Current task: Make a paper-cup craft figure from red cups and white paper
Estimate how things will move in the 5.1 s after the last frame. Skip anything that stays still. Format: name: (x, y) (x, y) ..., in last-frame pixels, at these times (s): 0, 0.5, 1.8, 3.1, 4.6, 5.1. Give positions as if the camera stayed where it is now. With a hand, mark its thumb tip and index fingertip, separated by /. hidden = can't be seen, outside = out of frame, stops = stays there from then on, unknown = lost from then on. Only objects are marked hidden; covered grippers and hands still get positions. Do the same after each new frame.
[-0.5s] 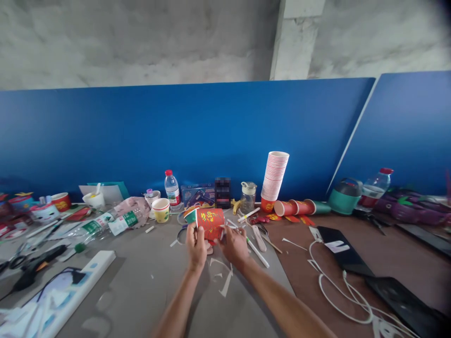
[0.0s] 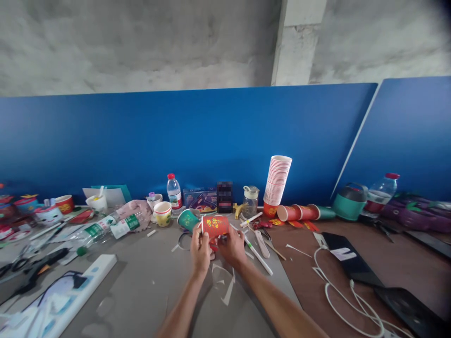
red paper cup with gold print: (216, 227) (227, 233) (233, 242) (226, 248) stops
thin roll of white tape: (185, 240) (185, 240) (185, 240) (186, 239) (214, 224) (220, 226)
black-handled scissors: (223, 240) (239, 243) stops
left hand: (209, 232)/(208, 232) (218, 238)/(218, 235) (222, 239)/(223, 236) (182, 239)/(185, 236) (212, 233)/(213, 238) (220, 239)/(223, 238)
right hand: (220, 236)/(221, 229) (241, 235)/(240, 222) (268, 234)/(269, 225) (249, 239)/(245, 231) (229, 257)/(225, 236) (241, 244)/(241, 228)

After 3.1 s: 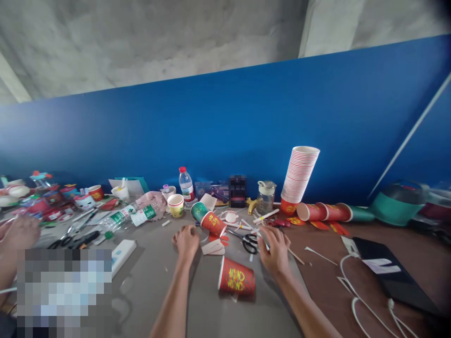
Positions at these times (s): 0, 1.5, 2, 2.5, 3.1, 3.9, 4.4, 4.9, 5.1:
red paper cup with gold print: (237, 277) (237, 277) (237, 277) (237, 277) (242, 243) (238, 234) stops
green paper cup: (199, 212) (199, 212) (199, 212) (199, 212) (203, 237) (211, 231) stops
thin roll of white tape: (197, 232) (224, 222) (230, 223) outside (180, 246) (190, 232) (190, 236) (229, 246) (230, 252)
left hand: (193, 232)/(197, 229) (221, 231)/(222, 236) (229, 236)/(233, 235) outside/(103, 309) (199, 264)/(195, 239) (202, 235)/(197, 223) (198, 234)/(196, 226) (233, 269)/(242, 258) (235, 272)/(237, 252)
right hand: (261, 239)/(257, 230) (240, 254)/(235, 233) (252, 243)/(252, 227) (249, 248)/(254, 231) (243, 245)/(249, 226) (241, 250)/(248, 226) (242, 248)/(249, 226) (249, 256)/(238, 248) (248, 248)/(238, 245)

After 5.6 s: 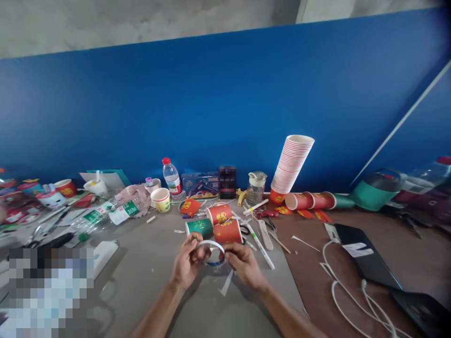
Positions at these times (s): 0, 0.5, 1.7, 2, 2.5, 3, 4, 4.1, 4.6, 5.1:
thin roll of white tape: (211, 253) (217, 262) (215, 260) (218, 268) (211, 267) (206, 269) (219, 258) (219, 258) (222, 251) (222, 250)
left hand: (198, 240)/(202, 243) (206, 244)/(209, 256) (202, 241)/(207, 252) (212, 257)/(213, 265) (199, 246)/(200, 253) (197, 248)/(197, 255) (216, 257)/(216, 245) (219, 260)/(221, 249) (214, 247)/(215, 249) (212, 246)/(214, 249)
right hand: (224, 253)/(220, 256) (226, 256)/(227, 260) (226, 264)/(222, 267) (228, 270)/(221, 273) (242, 271)/(216, 269) (226, 265)/(215, 257) (221, 264)/(230, 277) (221, 262)/(231, 275) (223, 259)/(234, 270) (234, 259)/(230, 266)

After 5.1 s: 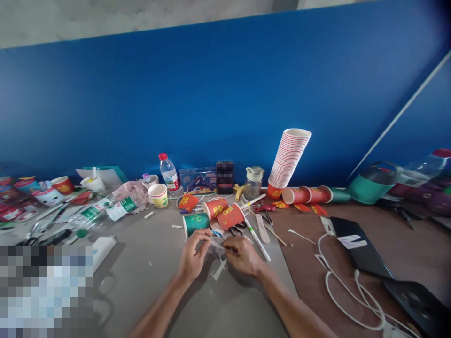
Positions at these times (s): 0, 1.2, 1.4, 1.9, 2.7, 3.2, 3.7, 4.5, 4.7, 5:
red paper cup with gold print: (230, 217) (230, 217) (230, 217) (230, 217) (231, 221) (230, 246) (222, 255) stops
thin roll of white tape: (218, 243) (216, 240) (219, 242) (212, 263) (226, 278) stops
short strip of white tape: hidden hidden hidden (193, 228) (217, 239) (208, 233) (217, 238) stops
left hand: (208, 240)/(210, 243) (211, 249)/(216, 251) (203, 253)/(207, 253) (188, 233)/(193, 230) (212, 242)/(216, 238) (195, 234)/(202, 234) (207, 244)/(212, 238) (210, 239)/(211, 237) stops
right hand: (230, 252)/(227, 259) (226, 249)/(224, 255) (229, 242)/(229, 250) (222, 260)/(222, 266) (245, 222)/(242, 211) (238, 226)/(233, 230) (229, 234)/(226, 240) (228, 235)/(227, 242) stops

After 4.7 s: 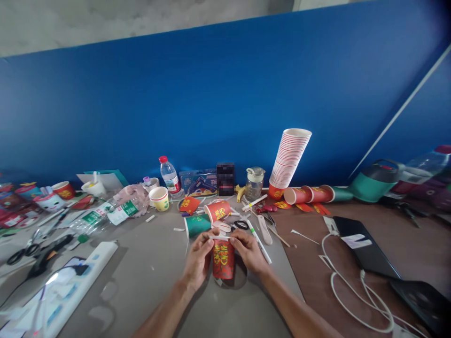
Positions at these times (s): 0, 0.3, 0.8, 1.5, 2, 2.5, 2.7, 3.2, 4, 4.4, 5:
left hand: (213, 241)/(213, 240) (215, 241)/(213, 241) (215, 239)/(211, 241) (215, 239)/(211, 242) (217, 241)/(213, 244) (218, 241)/(213, 244) (219, 240)/(213, 243) (220, 241)/(213, 245) stops
right hand: (230, 238)/(229, 246) (230, 238)/(229, 247) (225, 245)/(226, 250) (223, 249)/(220, 241) (222, 247)/(219, 237) (223, 247)/(220, 238) (222, 248)/(219, 238) (226, 240)/(224, 248) (229, 239)/(230, 252) (233, 236)/(229, 248) (231, 240)/(224, 250)

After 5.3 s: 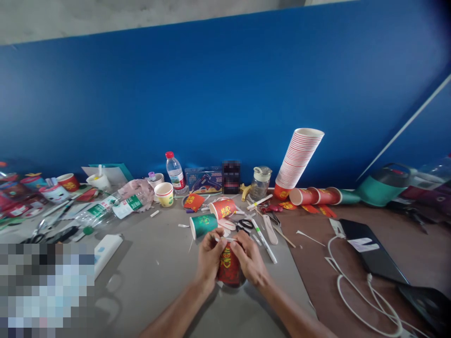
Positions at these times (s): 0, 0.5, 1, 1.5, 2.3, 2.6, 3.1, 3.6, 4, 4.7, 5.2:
red paper cup with gold print: (229, 263) (231, 263) (231, 263) (231, 264) (230, 260) (229, 261) (231, 263) (229, 261) (230, 263) (230, 263) (240, 267)
left hand: (227, 239)/(220, 244) (226, 239)/(223, 243) (225, 239)/(222, 241) (225, 239)/(222, 237) (219, 237)/(221, 240) (219, 235)/(220, 238) (222, 237)/(221, 238) (219, 236)/(217, 232) (220, 235)/(219, 236) (220, 235)/(219, 240) (228, 242)/(229, 244)
right hand: (232, 240)/(233, 250) (233, 237)/(234, 249) (233, 238)/(237, 252) (234, 238)/(240, 252) (235, 236)/(238, 250) (235, 237)/(238, 251) (234, 238)/(238, 254) (236, 237)/(240, 252) (234, 238)/(238, 253) (235, 238)/(241, 254) (243, 237)/(250, 251)

